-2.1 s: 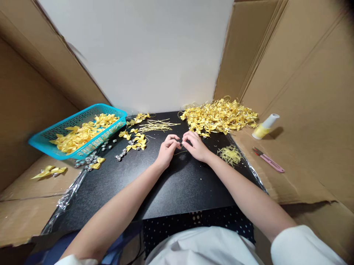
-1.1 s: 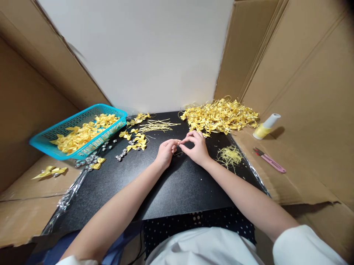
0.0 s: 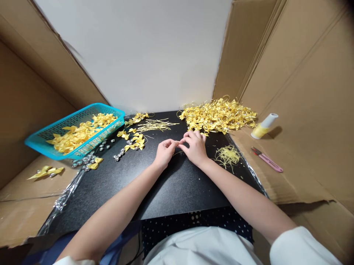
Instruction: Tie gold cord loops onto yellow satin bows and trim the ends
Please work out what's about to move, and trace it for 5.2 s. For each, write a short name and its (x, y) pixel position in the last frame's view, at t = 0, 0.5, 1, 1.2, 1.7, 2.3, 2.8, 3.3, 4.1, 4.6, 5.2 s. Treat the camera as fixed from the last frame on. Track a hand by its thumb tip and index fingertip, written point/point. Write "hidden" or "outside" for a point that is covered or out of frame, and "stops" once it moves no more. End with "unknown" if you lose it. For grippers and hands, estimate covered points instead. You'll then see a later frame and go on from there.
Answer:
left hand: (179, 142)/(177, 148) (180, 141)/(180, 147) (179, 140)/(181, 144) (178, 139)/(179, 144) (177, 140)/(179, 145) (177, 142)/(175, 149) (177, 143)/(174, 150) (182, 144)/(183, 139) (177, 140)/(177, 140) (178, 140)/(178, 140) (176, 139)/(175, 140)
right hand: (178, 143)/(180, 145) (178, 143)/(181, 145) (182, 142)/(184, 143) (183, 142)/(185, 143) (185, 140)/(187, 143) (184, 144)/(184, 150) (187, 142)/(186, 149) (183, 144)/(184, 148) (183, 144)/(183, 142) (182, 143)/(184, 144) (182, 144)/(183, 145)

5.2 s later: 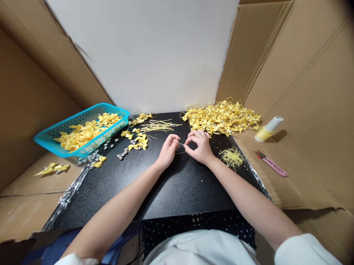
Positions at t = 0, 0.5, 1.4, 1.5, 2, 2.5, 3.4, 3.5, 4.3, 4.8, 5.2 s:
gold cord: (180, 153) (181, 153) (182, 151) (182, 151) (183, 151) (184, 152) (182, 159) stops
left hand: (179, 140)/(178, 140) (181, 141)/(180, 142) (183, 146)/(182, 148) (183, 146)/(181, 149) (185, 149)/(181, 151) stops

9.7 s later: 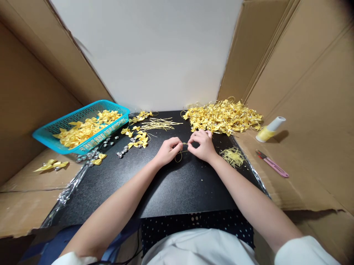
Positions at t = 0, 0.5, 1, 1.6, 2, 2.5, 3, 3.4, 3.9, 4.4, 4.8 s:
gold cord: (180, 158) (180, 158) (180, 158) (180, 158) (180, 158) (180, 158) (179, 156) (189, 151) (186, 153) (197, 157) (199, 156)
pink thread snips: (273, 165) (273, 165) (273, 165) (273, 165) (273, 165) (273, 165) (273, 165) (273, 165) (273, 165) (274, 157) (269, 155)
left hand: (182, 144)/(180, 151) (184, 145)/(181, 153) (184, 146)/(181, 153) (183, 146)/(181, 153) (182, 146)/(179, 153) (182, 146)/(180, 153) (179, 145)/(176, 151) (188, 140)/(191, 130) (220, 148)/(214, 157) (234, 153)/(231, 161) (242, 156)/(238, 162)
right hand: (189, 143)/(190, 147) (186, 144)/(188, 147) (186, 145)/(185, 147) (185, 146)/(185, 148) (191, 141)/(189, 147) (186, 146)/(186, 152) (191, 142)/(191, 148) (197, 138)/(197, 143) (251, 149)/(252, 148) (266, 159)/(267, 160) (266, 159)/(259, 160)

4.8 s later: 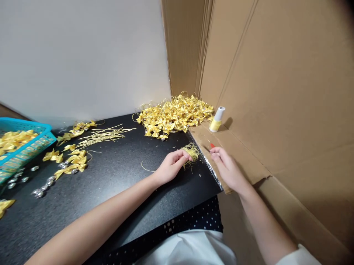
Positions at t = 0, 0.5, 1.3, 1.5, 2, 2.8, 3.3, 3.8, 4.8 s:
gold cord: (146, 169) (147, 168) (145, 167) (145, 167) (145, 166) hidden hidden (141, 190) (134, 186)
pink thread snips: (210, 151) (201, 159) (201, 160) (201, 160) (202, 159) (231, 149) (235, 154) stops
left hand: (191, 155)/(190, 162) (196, 157)/(191, 165) (195, 157)/(191, 165) (195, 158)/(191, 166) (194, 159)/(191, 167) (188, 153)/(184, 140) (171, 236)/(172, 234) (166, 251)/(159, 247) (89, 160)/(91, 164)
right hand: (213, 152)/(210, 154) (203, 159)/(203, 165) (204, 160)/(202, 165) (204, 160)/(203, 166) (204, 160)/(203, 164) (232, 148)/(233, 150) (146, 177)/(143, 186) (140, 147)/(137, 148) (131, 161)/(138, 162)

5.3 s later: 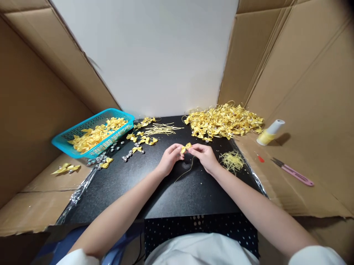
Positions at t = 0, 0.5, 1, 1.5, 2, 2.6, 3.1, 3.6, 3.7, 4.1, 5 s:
yellow satin bow: (186, 148) (184, 146) (186, 153) (181, 150) (182, 151) (183, 152) (182, 152) (182, 153) (182, 153) (183, 155) (189, 156)
left hand: (183, 147)/(183, 149) (184, 152)/(182, 147) (188, 158)/(187, 149) (181, 154)/(181, 146) (181, 156)/(182, 147) (182, 157)/(182, 147) (182, 158)/(182, 148) (182, 158)/(182, 149) (182, 158)/(183, 149) (183, 160)/(184, 153) (190, 163)/(192, 153)
right hand: (188, 150)/(189, 151) (191, 147)/(192, 149) (189, 149)/(189, 152) (189, 154)/(188, 158) (189, 155)/(188, 160) (189, 156)/(188, 160) (189, 157)/(187, 161) (189, 157)/(188, 163) (189, 157)/(188, 163) (185, 158)/(185, 162) (191, 146)/(192, 149)

